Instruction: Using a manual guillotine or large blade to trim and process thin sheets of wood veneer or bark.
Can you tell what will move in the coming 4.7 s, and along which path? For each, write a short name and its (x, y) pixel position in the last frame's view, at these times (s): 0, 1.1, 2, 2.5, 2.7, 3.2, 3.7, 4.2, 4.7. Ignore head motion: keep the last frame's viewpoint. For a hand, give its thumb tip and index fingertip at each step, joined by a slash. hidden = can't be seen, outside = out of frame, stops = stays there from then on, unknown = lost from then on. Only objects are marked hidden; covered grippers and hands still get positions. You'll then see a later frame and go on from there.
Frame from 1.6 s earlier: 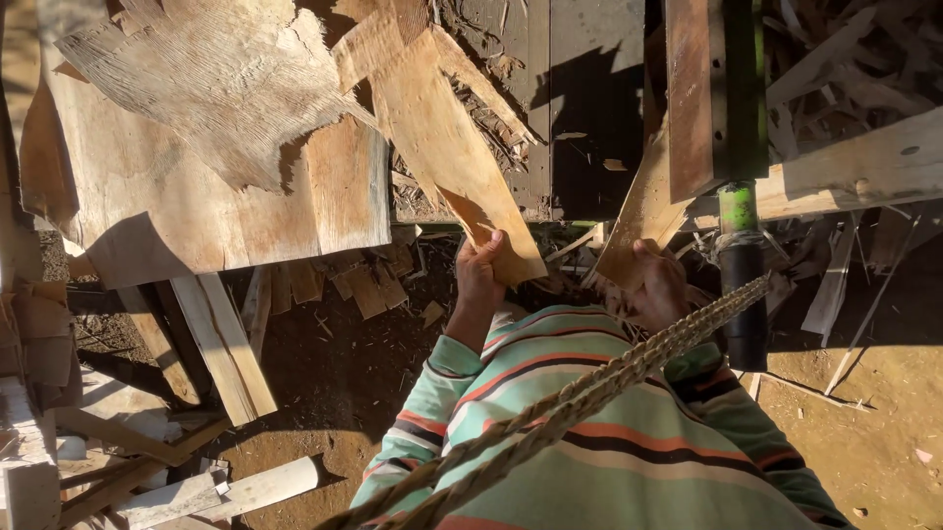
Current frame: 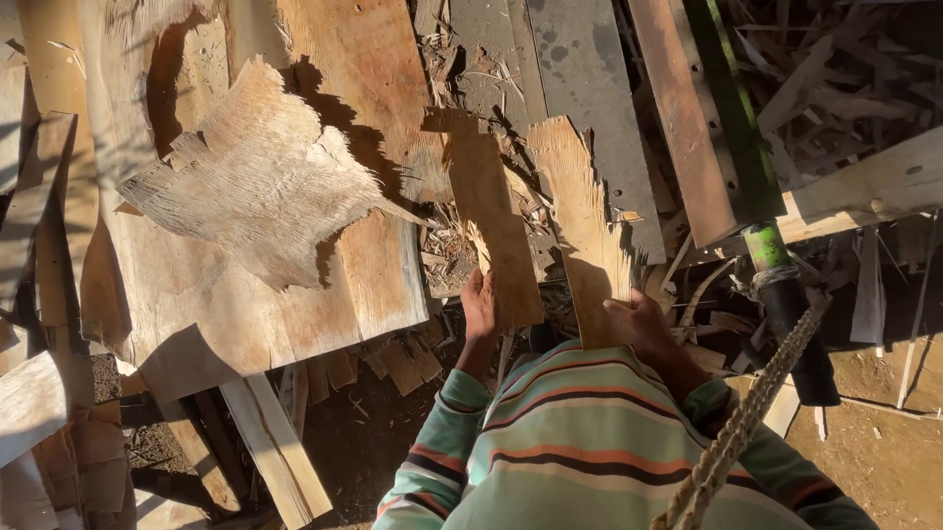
guillotine blade arm with green handle: (707, 125) (707, 125) (716, 112) (723, 108) (677, 133) (688, 133) (712, 113) (719, 109) (717, 104)
tan veneer strip: (489, 221) (556, 191) (627, 95) (621, 98) (625, 99) (491, 103) (595, 84) (586, 108) (629, 119)
jagged-edged veneer strip: (586, 228) (658, 196) hidden hidden hidden hidden hidden hidden hidden
left hand: (475, 270)/(484, 259) (570, 268)/(569, 269) (628, 156)/(619, 148) (629, 154)/(623, 148) (628, 157)/(621, 148) (556, 161)/(549, 158) (595, 185)/(559, 158) (561, 175)/(561, 167) (622, 175)/(606, 135)
right hand: (608, 300)/(606, 296) (755, 235)/(744, 221) (743, 332)/(784, 263) (764, 318)/(793, 262) (709, 318)/(717, 281) (717, 329)/(745, 288) (741, 327)/(774, 286) (755, 327)/(783, 295) (754, 324)/(779, 287)

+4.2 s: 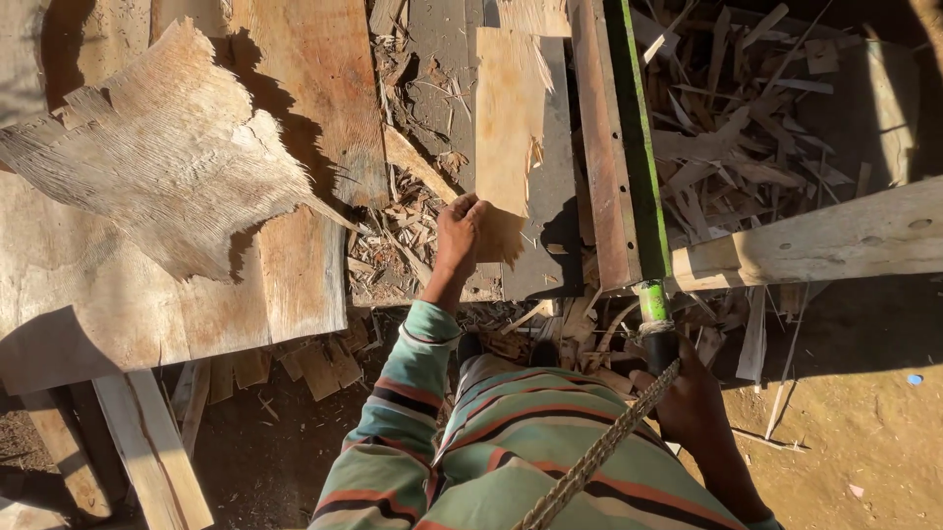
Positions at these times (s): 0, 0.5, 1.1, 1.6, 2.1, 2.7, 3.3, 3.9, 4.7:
guillotine blade arm with green handle: (619, 162) (619, 159) (612, 164) (594, 180) (619, 163) (635, 177) stops
tan veneer strip: (507, 140) (547, 156) (555, 146) (556, 150) (553, 158) (525, 210) (485, 314) (504, 255) (438, 207)
left hand: (479, 203)/(481, 194) (538, 209)/(526, 168) (547, 198)/(533, 162) (550, 200)/(535, 158) (544, 212)/(529, 187) (498, 279)/(496, 263) (422, 297)/(459, 290) (531, 298)/(529, 307) (454, 223)/(447, 233)
right hand: (633, 373)/(661, 343) (632, 370)/(658, 336) (637, 364)/(667, 325) (600, 353)/(622, 329) (630, 366)/(656, 338) (637, 364)/(630, 336) (565, 325)/(560, 315) (592, 313)/(586, 319) (638, 362)/(647, 345)

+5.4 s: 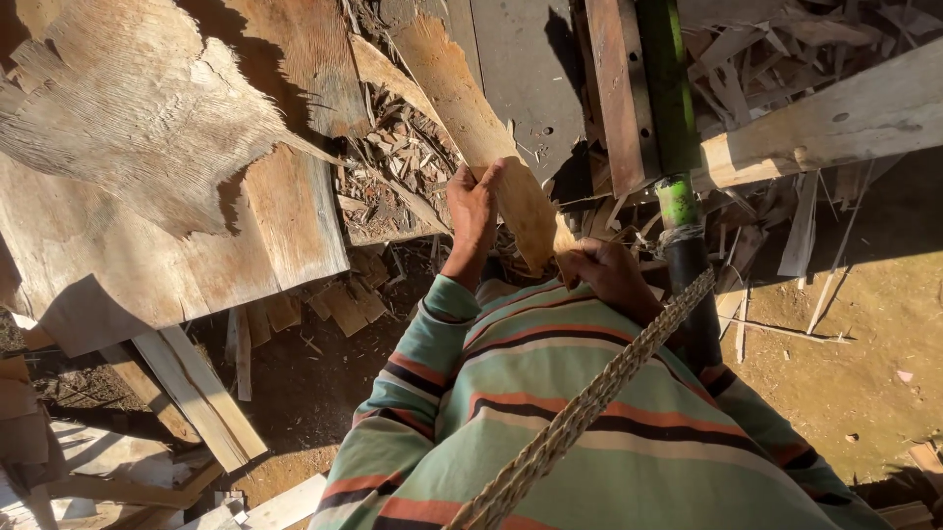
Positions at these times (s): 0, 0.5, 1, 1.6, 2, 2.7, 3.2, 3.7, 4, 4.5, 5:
guillotine blade arm with green handle: (642, 77) (642, 77) (642, 77) (642, 77) (610, 49) (614, 44) (621, 49) (631, 60) stops
tan veneer strip: (479, 140) (497, 117) (501, 149) (496, 156) (507, 153) (447, 123) (373, 76) (463, 135) (511, 132) (521, 121) (547, 72)
left hand: (501, 161)/(495, 176) (520, 167)/(513, 176) (498, 176)/(495, 184) (480, 189)/(477, 167) (485, 186)/(481, 159) (436, 182)/(444, 120) (376, 101)/(387, 108) (425, 113)/(426, 140) (503, 157)/(495, 175) (543, 194)/(536, 181) (555, 145)/(523, 99)
right hand: (568, 256)/(569, 265) (618, 261)/(611, 242) (579, 272)/(577, 267) (700, 241)/(666, 226) (656, 313)/(668, 241) (650, 298)/(656, 257) (683, 295)/(643, 258) (601, 237)/(592, 215) (590, 260)/(585, 242) (621, 230)/(609, 220) (651, 299)/(693, 234)

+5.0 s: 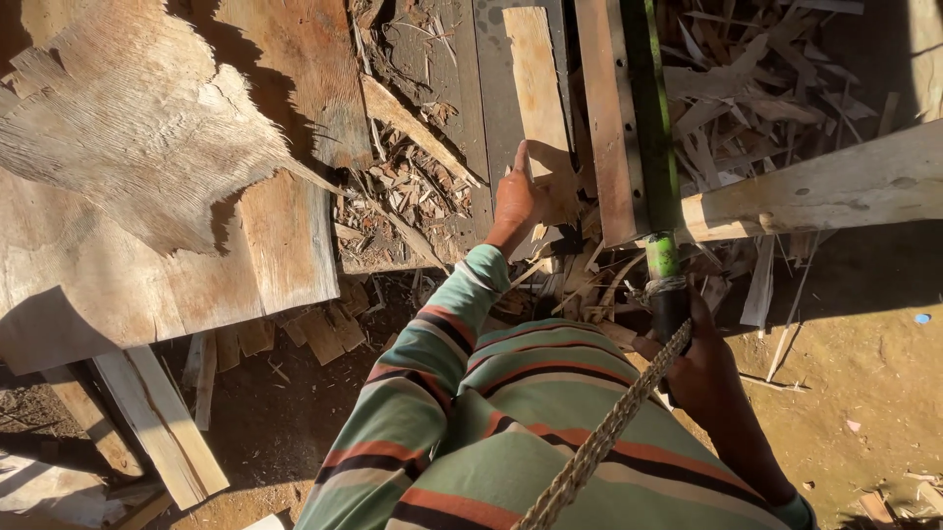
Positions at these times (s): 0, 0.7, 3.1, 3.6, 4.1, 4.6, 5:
guillotine blade arm with green handle: (628, 121) (625, 122) (628, 33) (628, 33) (628, 33) (628, 33) (661, 107)
ragged rough-grained veneer sheet: (136, 125) (136, 125) (128, 126) (256, 211) (451, 196) (460, 167) (503, 112)
left hand: (546, 185)/(518, 140) (549, 174)/(521, 127) (159, 193)/(143, 196) (329, 282)/(274, 250) (402, 328)/(404, 307) (443, 280)/(440, 272) (437, 196)/(422, 174)
right hand: (635, 342)/(675, 281) (638, 334)/(674, 291) (530, 327)/(566, 312) (342, 318)/(346, 274) (496, 274)/(491, 276) (630, 328)/(608, 310) (674, 377)/(696, 314)

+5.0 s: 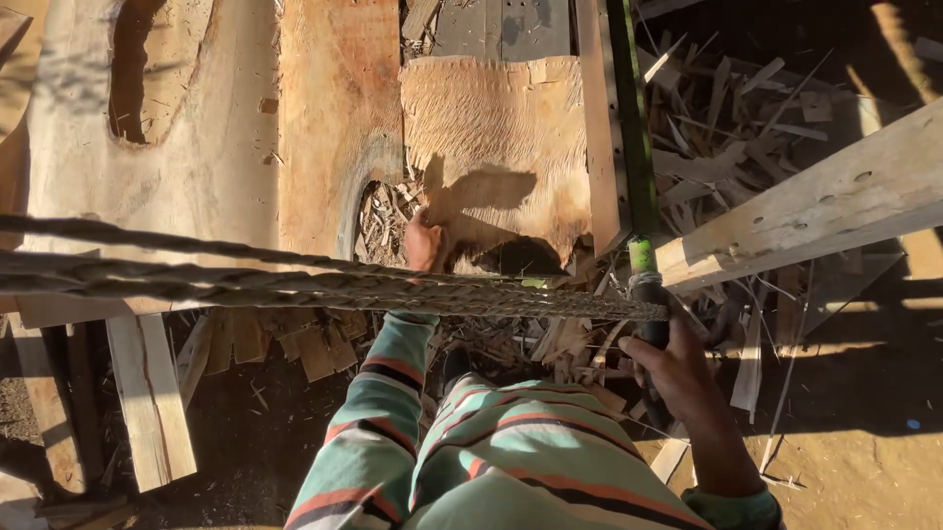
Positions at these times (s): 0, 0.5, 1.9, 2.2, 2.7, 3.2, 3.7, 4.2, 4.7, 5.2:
guillotine blade arm with green handle: (616, 130) (608, 127) (589, 151) (597, 130) (600, 138) (610, 129) (610, 129) (610, 129) (606, 130) (611, 113)
ragged rough-grained veneer sheet: (498, 155) (490, 134) (482, 136) (465, 164) (463, 170) (477, 193) (494, 142) (506, 169) (527, 160) (530, 131)
left hand: (434, 219)/(424, 199) (421, 206)/(414, 185) (421, 209)/(415, 188) (404, 226)/(403, 223) (397, 236)/(396, 228) (414, 263)/(411, 265) (471, 259)/(484, 255) (455, 244)/(463, 240) (471, 226)/(476, 225) (480, 192)/(484, 189)
right hand: (623, 338)/(645, 290) (614, 327)/(642, 280) (606, 339)/(621, 301) (617, 328)/(629, 304) (613, 318)/(624, 297) (564, 328)/(559, 317) (507, 245)/(519, 248) (530, 365)/(531, 372) (622, 325)/(637, 304) (630, 309)/(639, 281)

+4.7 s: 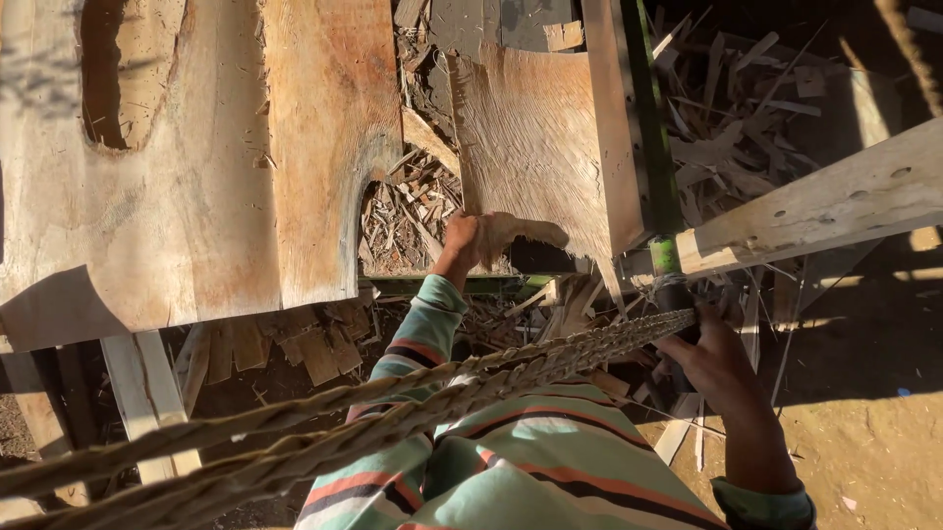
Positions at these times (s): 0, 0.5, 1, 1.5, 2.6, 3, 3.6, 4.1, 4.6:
guillotine blade arm with green handle: (634, 125) (641, 108) (594, 115) (621, 116) (622, 126) (626, 128) (618, 130) (655, 90) (612, 132)
ragged rough-grained veneer sheet: (533, 147) (539, 119) (514, 83) (539, 105) (535, 108) (537, 102) (535, 106) (576, 108) (576, 108)
left hand: (477, 219)/(481, 218) (487, 187)/(491, 182) (491, 172)/(487, 168) (494, 168)/(491, 163) (482, 172)/(481, 168) (483, 173)/(480, 165) (487, 178)/(458, 171) (768, 280)/(813, 288) (690, 335)/(703, 316)
right hand: (658, 336)/(671, 310) (669, 321)/(677, 291) (624, 306)/(626, 289) (646, 319)/(655, 302) (647, 324)/(666, 291) (648, 329)/(676, 290) (648, 331)/(672, 299) (691, 323)/(716, 353) (648, 337)/(660, 315)

